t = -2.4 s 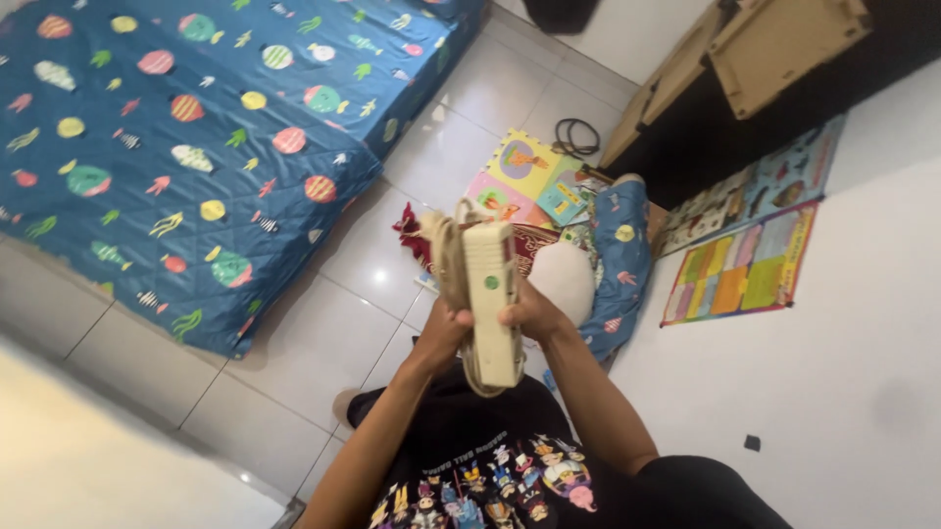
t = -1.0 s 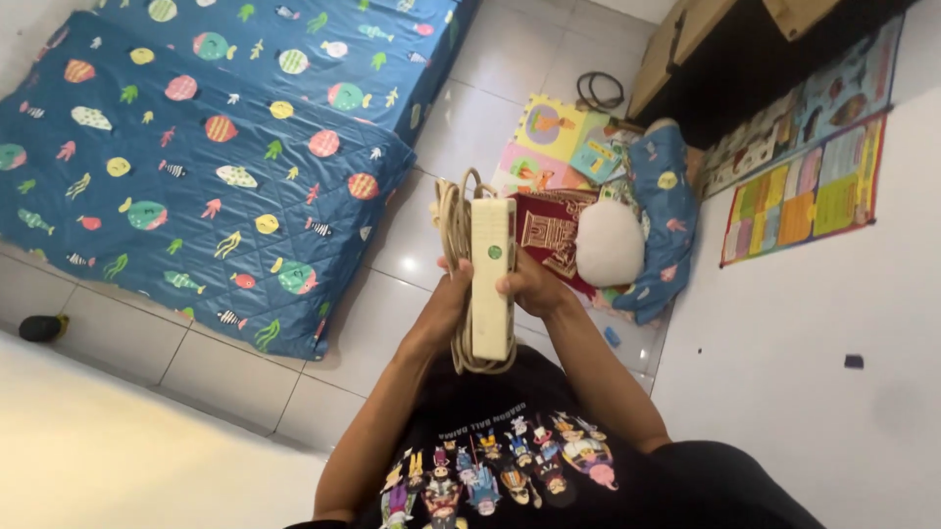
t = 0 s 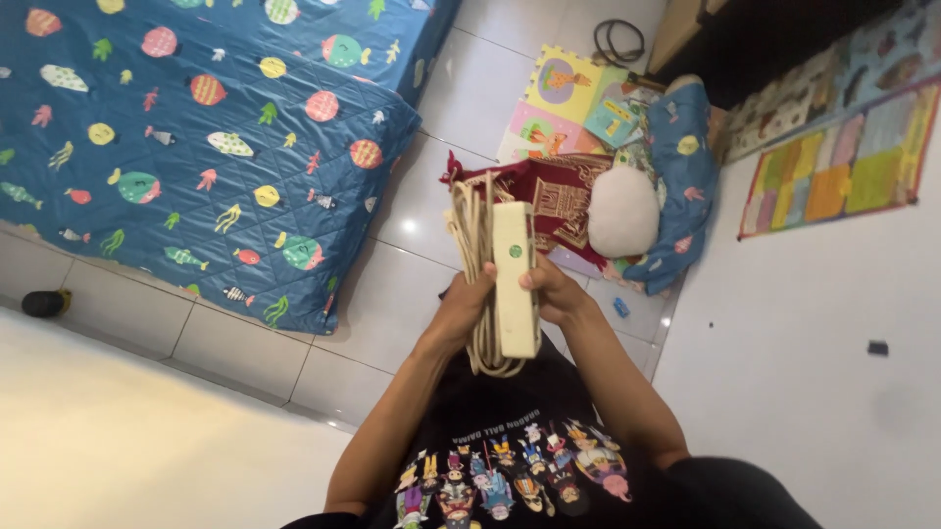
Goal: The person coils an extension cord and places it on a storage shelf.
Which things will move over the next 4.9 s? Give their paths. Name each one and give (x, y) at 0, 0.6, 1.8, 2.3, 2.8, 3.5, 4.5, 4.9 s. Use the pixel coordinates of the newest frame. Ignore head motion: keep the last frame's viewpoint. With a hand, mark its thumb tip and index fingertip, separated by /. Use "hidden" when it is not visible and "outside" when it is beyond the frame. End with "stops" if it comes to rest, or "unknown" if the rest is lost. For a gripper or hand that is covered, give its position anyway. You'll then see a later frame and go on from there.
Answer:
cream power strip with coiled cord: (506, 279) (534, 124) outside outside outside outside outside outside
left hand: (491, 261)/(511, 267) (516, 99)/(539, 115) outside outside outside outside outside outside
right hand: (521, 280)/(492, 252) (547, 99)/(515, 95) outside outside outside outside outside outside

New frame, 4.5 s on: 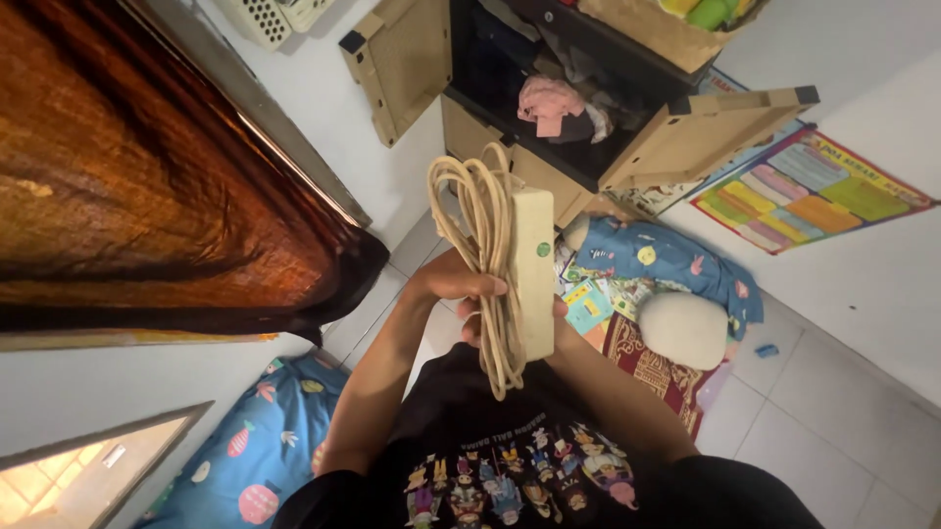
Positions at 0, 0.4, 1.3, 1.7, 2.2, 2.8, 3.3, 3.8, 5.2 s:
cream power strip with coiled cord: (518, 273) (524, 283) (414, 308) (389, 323) (406, 291) (457, 271) (450, 267) (511, 225) outside
left hand: (499, 282)/(517, 250) (500, 301)/(512, 288) (389, 332)/(421, 264) (354, 370)/(386, 266) (390, 312)/(433, 269) (449, 281)/(481, 252) (444, 277)/(471, 246) (487, 217)/(532, 200) outside
right hand: (560, 308)/(482, 286) (572, 340)/(509, 309) (439, 371)/(421, 327) (419, 383)/(402, 322) (414, 361)/(420, 303) (454, 342)/(460, 280) (451, 341)/(459, 299) (519, 287)/(531, 215) outside

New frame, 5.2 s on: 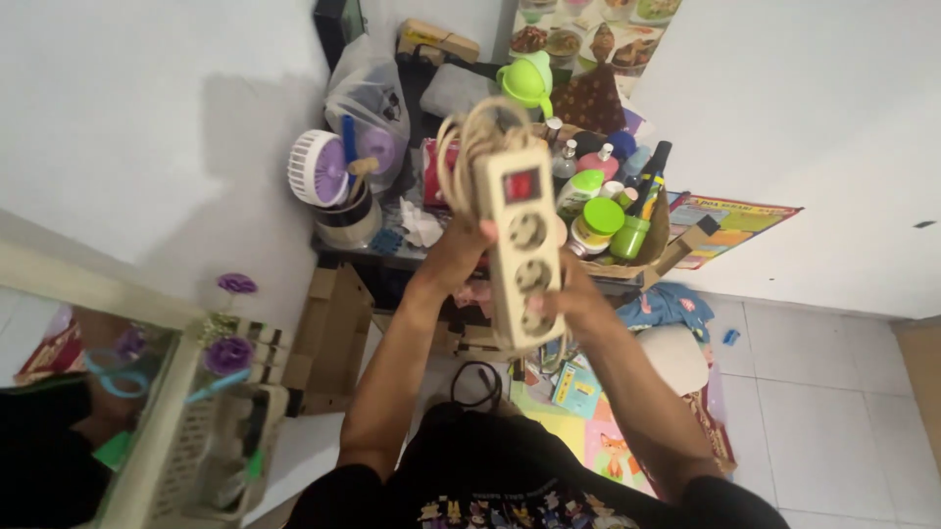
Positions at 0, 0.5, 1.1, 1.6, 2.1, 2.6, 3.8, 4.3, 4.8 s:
cream power strip with coiled cord: (522, 238) (619, 85) (687, 87) (475, 23) (430, 72) (428, 69) (429, 68) (427, 73) (420, 72)
gray fabric pouch: (451, 93) (474, 104) (459, 49) (330, 148) (320, 227) (373, 220) (465, 210) (469, 210) (469, 200)
left hand: (497, 232)/(520, 210) (468, 87)/(458, 55) (476, 105)/(459, 32) (338, 180)/(269, 125) (328, 257)/(309, 216) (370, 237)/(354, 187) (474, 209)/(472, 165) (482, 201)/(490, 195) (477, 189)/(473, 185)
right hand: (532, 305)/(504, 249) (605, 147)/(586, 97) (672, 160)/(639, 118) (470, 19)/(460, 31) (418, 71)/(412, 73) (420, 71)/(416, 75) (422, 63)/(411, 77) (419, 78)/(422, 92) (412, 94)/(424, 88)

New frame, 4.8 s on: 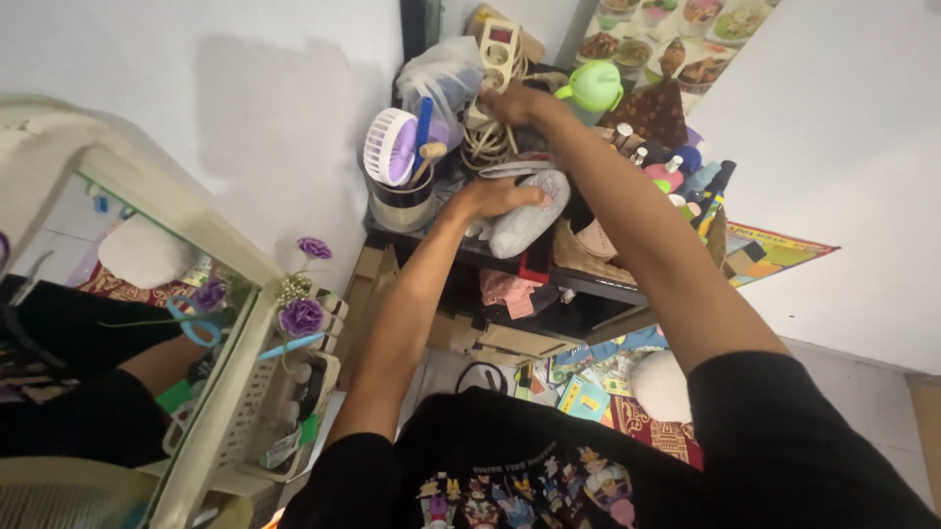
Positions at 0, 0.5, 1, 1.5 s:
cream power strip with coiled cord: (493, 76) (531, 71) stops
gray fabric pouch: (529, 212) (479, 97) (581, 147) (539, 291)
left hand: (542, 202)/(534, 197) (459, 75)/(476, 61) (575, 175)/(563, 119) (547, 301)/(534, 263)
right hand: (480, 97)/(490, 92) (554, 87)/(555, 34) (590, 170)/(610, 125) (563, 318)/(533, 244)

